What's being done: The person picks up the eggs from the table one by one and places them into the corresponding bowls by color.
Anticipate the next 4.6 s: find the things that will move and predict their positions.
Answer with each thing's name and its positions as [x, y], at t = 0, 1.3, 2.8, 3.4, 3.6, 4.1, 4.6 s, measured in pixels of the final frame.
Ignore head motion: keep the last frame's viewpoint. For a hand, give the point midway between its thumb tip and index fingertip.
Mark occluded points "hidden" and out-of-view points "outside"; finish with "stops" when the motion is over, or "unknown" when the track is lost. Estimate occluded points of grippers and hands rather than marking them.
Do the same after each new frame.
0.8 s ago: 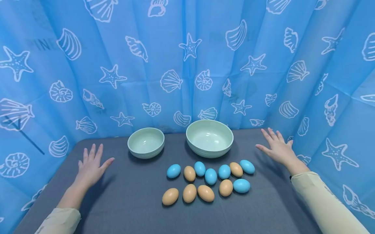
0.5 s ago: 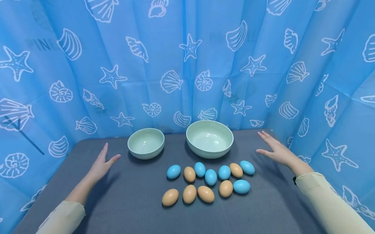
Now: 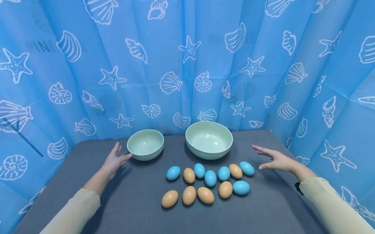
blue egg: [247, 168] [247, 168] [252, 158] [246, 153] [243, 152] [237, 149] [229, 146]
right hand: [259, 156] [248, 166] [255, 156] [249, 151] [247, 149] [240, 146] [233, 143]

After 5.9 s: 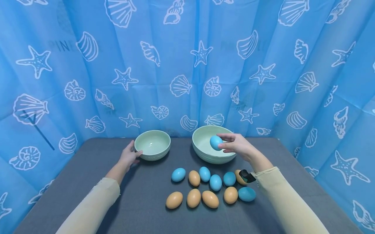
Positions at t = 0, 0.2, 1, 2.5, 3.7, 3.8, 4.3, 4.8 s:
blue egg: [216, 142] [214, 142] [204, 139] [185, 137] [169, 137] [168, 138] [163, 138] [159, 138]
right hand: [221, 140] [218, 139] [208, 136] [190, 134] [174, 135] [173, 135] [169, 136] [164, 137]

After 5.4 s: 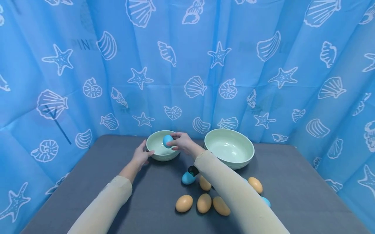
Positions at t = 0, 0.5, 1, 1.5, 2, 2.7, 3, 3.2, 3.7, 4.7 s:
blue egg: [168, 141] [160, 144] [157, 147] [160, 150] [171, 151] stops
right hand: [172, 139] [166, 143] [163, 147] [166, 147] [177, 139] [202, 139] [213, 140] [222, 142] [243, 149] [267, 178]

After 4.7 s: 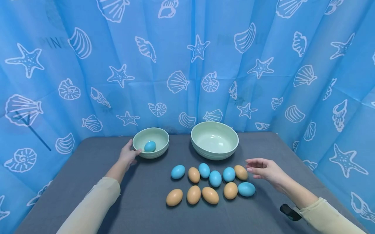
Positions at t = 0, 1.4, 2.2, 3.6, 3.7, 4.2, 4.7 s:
blue egg: [246, 189] [247, 189] [252, 187] [239, 165] [237, 163] [225, 155] [212, 151]
right hand: [250, 165] [251, 187] [256, 185] [243, 163] [240, 161] [229, 153] [216, 148]

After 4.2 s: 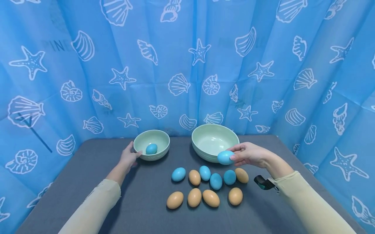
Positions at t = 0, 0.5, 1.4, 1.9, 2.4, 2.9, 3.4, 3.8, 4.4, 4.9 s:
blue egg: [226, 157] [213, 153] [196, 148] [188, 145] [179, 142] [167, 142] [160, 143] [156, 147] [150, 149] [153, 149]
right hand: [230, 155] [217, 151] [201, 146] [194, 142] [184, 139] [171, 139] [163, 141] [159, 144] [157, 149] [160, 144]

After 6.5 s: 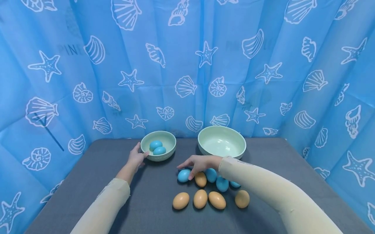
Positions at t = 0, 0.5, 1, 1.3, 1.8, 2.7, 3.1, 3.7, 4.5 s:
blue egg: [184, 175] [184, 175] [183, 173] [183, 168] [181, 165] [177, 159] [175, 156] [170, 149] [162, 147]
right hand: [186, 174] [186, 175] [186, 172] [185, 168] [183, 165] [179, 159] [177, 155] [172, 149] [165, 147]

